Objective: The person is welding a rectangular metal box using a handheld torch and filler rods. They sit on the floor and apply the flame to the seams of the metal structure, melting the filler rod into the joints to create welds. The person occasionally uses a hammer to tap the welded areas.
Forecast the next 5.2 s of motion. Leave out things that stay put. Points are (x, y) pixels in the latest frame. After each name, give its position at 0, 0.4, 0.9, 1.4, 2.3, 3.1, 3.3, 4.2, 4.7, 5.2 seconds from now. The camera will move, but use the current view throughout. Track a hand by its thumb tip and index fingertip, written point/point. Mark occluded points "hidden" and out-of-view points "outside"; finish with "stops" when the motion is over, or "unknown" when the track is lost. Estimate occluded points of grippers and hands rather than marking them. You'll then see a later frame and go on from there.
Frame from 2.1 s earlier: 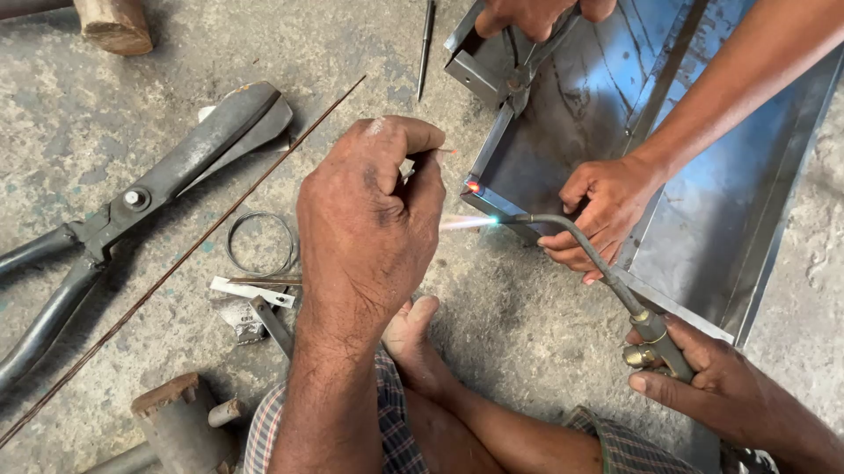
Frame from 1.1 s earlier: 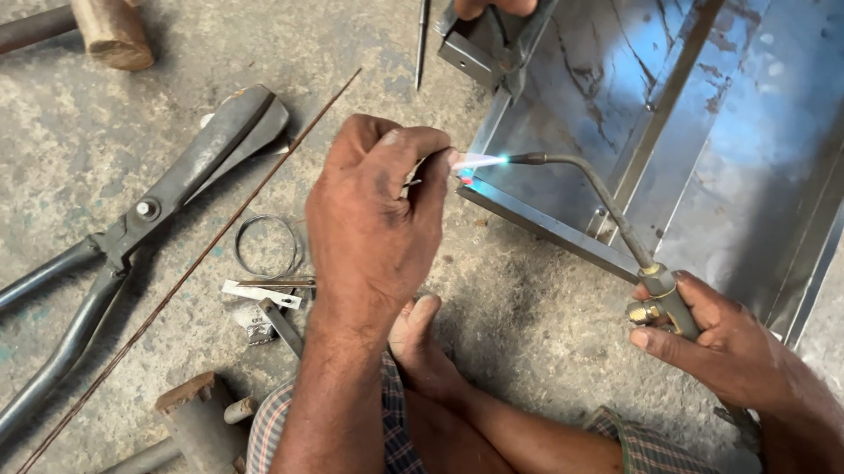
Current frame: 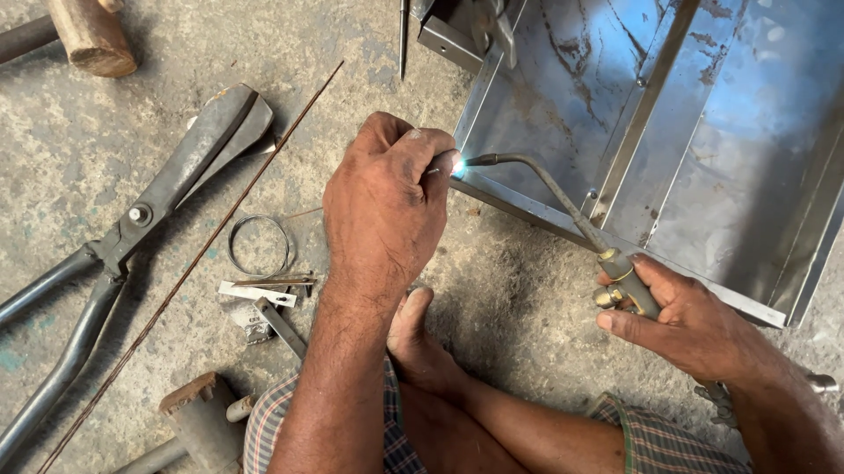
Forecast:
gas welding torch: (591, 234) (588, 235) (586, 234) (588, 232) (638, 221) (623, 226) (624, 226) (622, 227) (640, 218) (604, 230)
thin filler rod: (433, 171) (433, 171) (436, 172) (438, 169) (224, 201) (289, 177) (292, 177) (293, 179) (289, 184) (261, 198)
left hand: (453, 160)/(450, 146) (452, 159)/(450, 148) (451, 163)/(451, 150) (451, 163)/(450, 151) outside/(75, 185) (13, 252)/(182, 169) (20, 257)/(187, 176) (25, 262)/(180, 169) (17, 257)/(182, 181) (214, 177)/(265, 150)
right hand: (595, 315)/(604, 281) (593, 315)/(606, 287) (592, 317)/(602, 286) (595, 313)/(604, 281) (645, 321)/(642, 281) (627, 322)/(634, 286) (633, 322)/(636, 285) (630, 322)/(628, 285) (643, 312)/(643, 273) (606, 312)/(614, 278)

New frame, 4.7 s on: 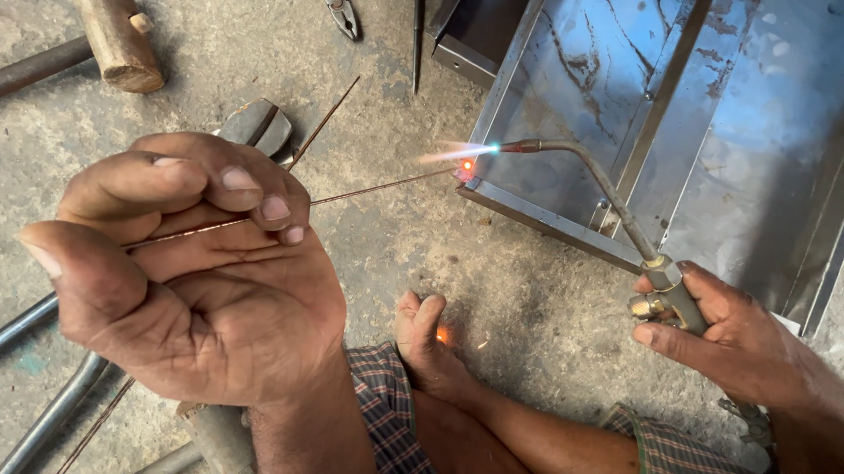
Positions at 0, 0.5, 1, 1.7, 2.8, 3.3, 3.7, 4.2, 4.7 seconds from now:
gas welding torch: (640, 240) (604, 252) (604, 256) (600, 259) (598, 259) (598, 262) (600, 266) (610, 269) (597, 271)
thin filler rod: (306, 204) (280, 218) (291, 218) (258, 191) (257, 186) (267, 186) (265, 187) (261, 191) (273, 189)
left hand: (39, 273)/(204, 200) (236, 197)/(285, 171) (403, 204)/(398, 205) (367, 184)/(374, 185) (377, 179)/(376, 191) (381, 181)/(385, 184) (383, 180)/(384, 190) (382, 185)/(380, 214) (388, 184)/(386, 208)
right hand: (645, 333)/(643, 295) (607, 333)/(615, 299) (609, 340)/(616, 304) (606, 340)/(611, 308) (604, 340)/(609, 302) (597, 342)/(611, 312) (606, 345)/(608, 308) (615, 352)/(613, 316) (600, 351)/(607, 314)

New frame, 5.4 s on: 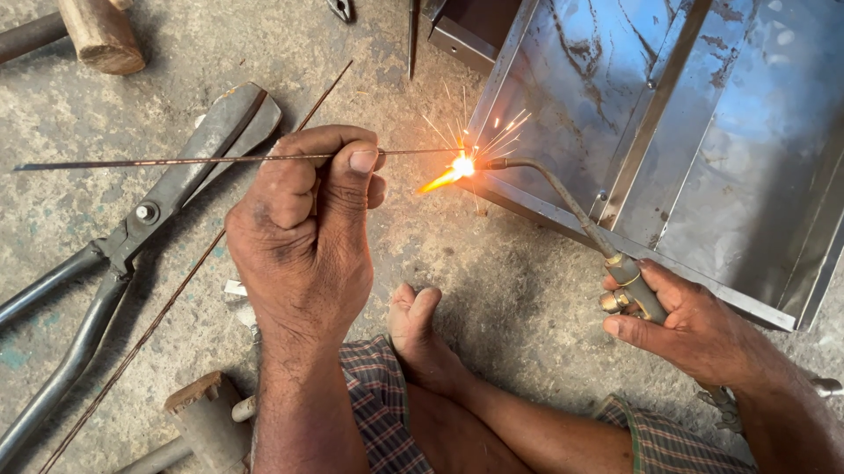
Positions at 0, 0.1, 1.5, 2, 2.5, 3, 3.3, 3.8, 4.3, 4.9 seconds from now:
thin filler rod: (241, 158) (234, 160) (225, 168) (231, 171) (229, 167) (220, 173) (218, 170) (219, 168) (218, 177) (220, 170)
left hand: (365, 155)/(370, 173) (366, 155)/(371, 169) (351, 156)/(356, 184) (355, 158)/(360, 177) (351, 156)/(356, 170) (345, 160)/(345, 194) (347, 160)/(350, 186) (346, 159)/(351, 182) (338, 164)/(342, 180) (347, 160)/(351, 192)

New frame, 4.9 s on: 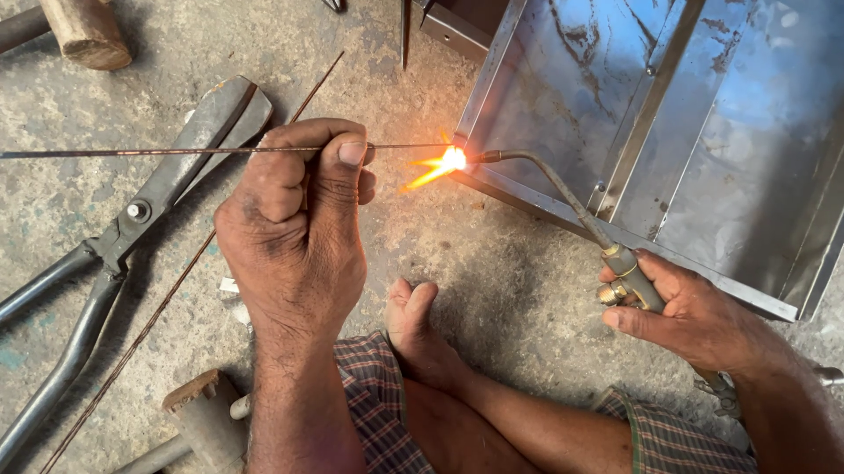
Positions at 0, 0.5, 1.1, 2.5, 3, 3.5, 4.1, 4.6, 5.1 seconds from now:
gas welding torch: (597, 232) (599, 231) (620, 226) (746, 328) (777, 395) outside (826, 330) outside (841, 371)
thin filler rod: (228, 150) (231, 151) (215, 158) (250, 245) (314, 181) (341, 213) (365, 226) (374, 229) (381, 228)
left hand: (353, 143)/(358, 177) (360, 145)/(362, 171) (326, 144)/(329, 178) (282, 239)/(296, 233) (344, 177)/(344, 187) (358, 210)/(354, 223) (386, 226)/(384, 235) (395, 229)/(395, 238) (400, 228)/(402, 236)
right hand: (612, 315)/(605, 273) (611, 315)/(606, 276) (626, 316)/(621, 276) (736, 423)/(760, 397) (754, 473)/(793, 445) outside (829, 459)/outside outside outside

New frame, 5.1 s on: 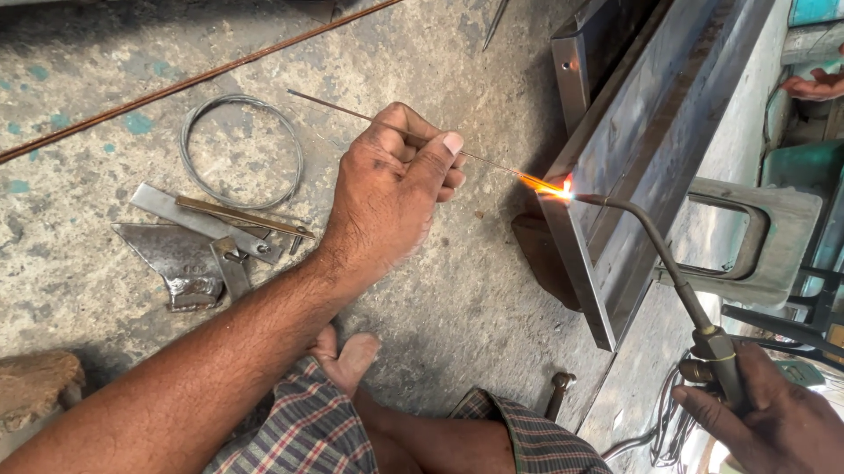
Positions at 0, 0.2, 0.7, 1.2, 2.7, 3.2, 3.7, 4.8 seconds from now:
thin filler rod: (415, 136) (417, 137) (425, 137) (426, 136) (435, 134) (438, 135) stops
left hand: (449, 140)/(441, 152) (451, 141)/(442, 153) (457, 141)/(450, 153) (463, 143)/(454, 157) (471, 142)/(460, 155) (478, 146)/(466, 161) (482, 144)/(468, 164) (487, 144)/(473, 164)

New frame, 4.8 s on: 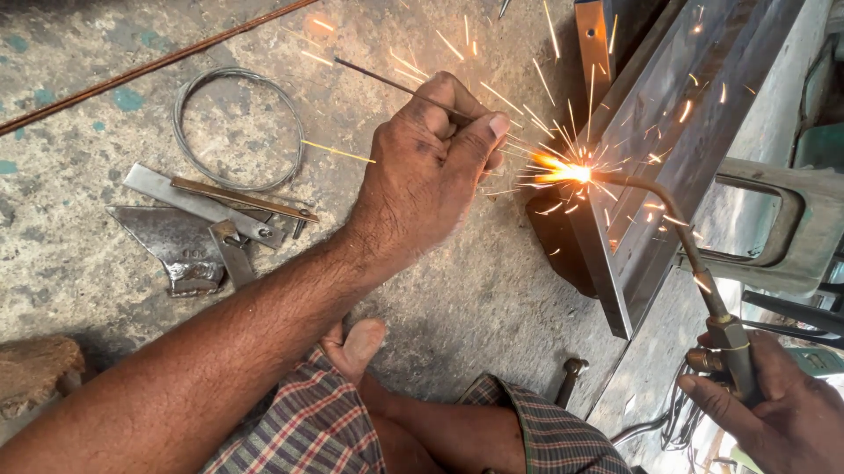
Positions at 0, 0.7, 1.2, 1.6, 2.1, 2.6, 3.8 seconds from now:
gas welding torch: (711, 294) (710, 293) (713, 295) (721, 304) (704, 308) stops
thin filler rod: (451, 109) (453, 112) (460, 117) (459, 117) (463, 117) (463, 119) (458, 132)
left hand: (499, 121)/(484, 142) (499, 123)/(483, 140) (507, 126)/(491, 151) (505, 124)/(489, 147) (511, 128)/(493, 150) (510, 128)/(493, 147) (501, 140)/(488, 155)
right hand: (689, 383)/(717, 339) (690, 382)/(713, 333) (695, 389)/(717, 346) (697, 393)/(719, 353) (684, 395)/(715, 354) (681, 392)/(714, 353) (680, 398)/(695, 358)

